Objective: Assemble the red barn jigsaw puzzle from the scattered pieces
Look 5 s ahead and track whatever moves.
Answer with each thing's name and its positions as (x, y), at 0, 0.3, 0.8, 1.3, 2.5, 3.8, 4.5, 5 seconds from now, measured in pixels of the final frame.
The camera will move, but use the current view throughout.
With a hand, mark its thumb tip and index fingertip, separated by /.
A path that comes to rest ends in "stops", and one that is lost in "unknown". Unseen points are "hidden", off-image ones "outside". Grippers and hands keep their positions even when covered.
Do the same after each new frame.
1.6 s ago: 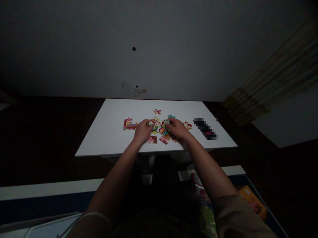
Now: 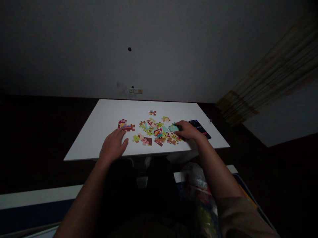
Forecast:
pale blue puzzle piece: (173, 128) (179, 126) (176, 120) (178, 121) (178, 122) (173, 116) (170, 115) (170, 115)
right hand: (176, 133)/(175, 126) (180, 128)/(177, 125) (179, 120)/(177, 115) (180, 127)/(179, 125) (180, 133)/(177, 127) (177, 117)/(175, 115) (171, 132)/(170, 124) (173, 125)/(173, 124)

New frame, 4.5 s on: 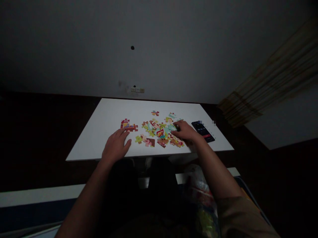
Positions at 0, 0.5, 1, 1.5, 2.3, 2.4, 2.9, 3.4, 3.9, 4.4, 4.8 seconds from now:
light turquoise puzzle piece: (172, 128) (173, 129) (179, 118) (184, 116) (181, 119) stops
right hand: (174, 133)/(173, 125) (176, 126)/(176, 125) (184, 118)/(185, 117) (185, 117)/(187, 115) (175, 127)/(175, 124) (176, 126)/(175, 123) (179, 134)/(179, 130) (184, 136)/(179, 134) (181, 148)/(182, 141) (185, 146)/(180, 140) (170, 149)/(168, 140)

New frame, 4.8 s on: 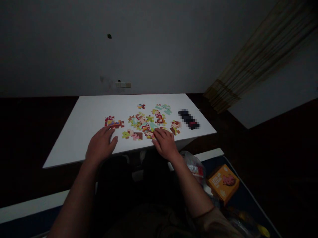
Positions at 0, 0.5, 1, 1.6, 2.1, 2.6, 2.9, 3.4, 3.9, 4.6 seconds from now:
brown and pink corner puzzle piece: (137, 136) (137, 136) hidden hidden hidden hidden (128, 145) (129, 145) (135, 143) hidden
brown and teal edge puzzle piece: hidden hidden hidden hidden (142, 140) (145, 138) (143, 140) (142, 142) (144, 143) (153, 136)
left hand: (116, 137)/(116, 129) (129, 140)/(131, 132) (144, 149)/(147, 139) (146, 142)/(148, 133) (140, 146)/(144, 140) (140, 146)/(143, 136) (123, 146)/(125, 136) (125, 155)/(130, 148) (133, 147)/(132, 136) (152, 136)/(145, 122)
right hand: (156, 140)/(153, 131) (165, 139)/(163, 131) (159, 141)/(156, 135) (156, 148)/(150, 143) (159, 140)/(156, 137) (153, 150)/(149, 144) (152, 151)/(148, 146) (149, 151)/(145, 144) (150, 151)/(148, 145) (167, 143)/(173, 131)

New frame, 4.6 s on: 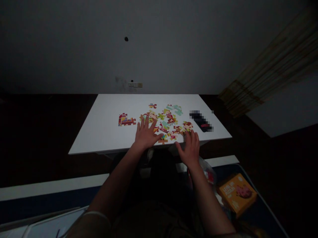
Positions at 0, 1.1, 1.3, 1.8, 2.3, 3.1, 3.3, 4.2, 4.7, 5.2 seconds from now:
joined red barn puzzle section: (126, 120) (126, 120) (126, 120) (126, 120) (125, 121) (126, 131) (126, 130) stops
left hand: (163, 135)/(156, 121) (163, 122)/(156, 112) (163, 120)/(158, 112) (166, 131)/(163, 121) (147, 128)/(144, 118) (129, 139)/(128, 128) (129, 139)/(129, 129) (131, 137)/(131, 128) stops
right hand: (177, 143)/(185, 132) (174, 132)/(180, 122) (172, 131)/(178, 122) (174, 131)/(177, 123) (175, 131)/(176, 124) (174, 131)/(176, 124) (175, 132)/(177, 124) (177, 130)/(177, 124) (177, 130)/(179, 129) (179, 132)/(182, 133)

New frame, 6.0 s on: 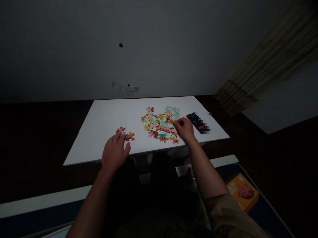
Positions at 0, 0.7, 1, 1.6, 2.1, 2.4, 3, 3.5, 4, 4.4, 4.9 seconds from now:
red and yellow puzzle piece: hidden hidden hidden (178, 130) (192, 134) (192, 137) stops
right hand: (178, 122)/(179, 123) (175, 134)/(175, 129) (175, 133)/(174, 129) (175, 134)/(174, 126) (198, 133)/(197, 130) (189, 137)/(188, 136) (163, 146)/(161, 139) (161, 152)/(159, 142) (162, 152)/(158, 141) (162, 152)/(158, 140) (161, 128)/(161, 123)

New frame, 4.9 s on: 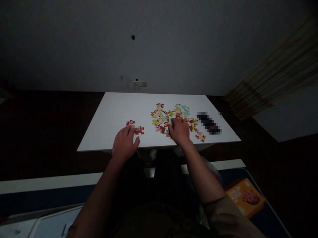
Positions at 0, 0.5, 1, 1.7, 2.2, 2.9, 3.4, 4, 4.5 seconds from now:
right hand: (171, 124)/(172, 119) (174, 126)/(170, 123) (171, 137)/(167, 135) (170, 118)/(167, 112) (167, 112)/(165, 108) (160, 117)/(159, 110) (169, 109)/(170, 110) (175, 112)/(174, 112) (164, 118)/(163, 115)

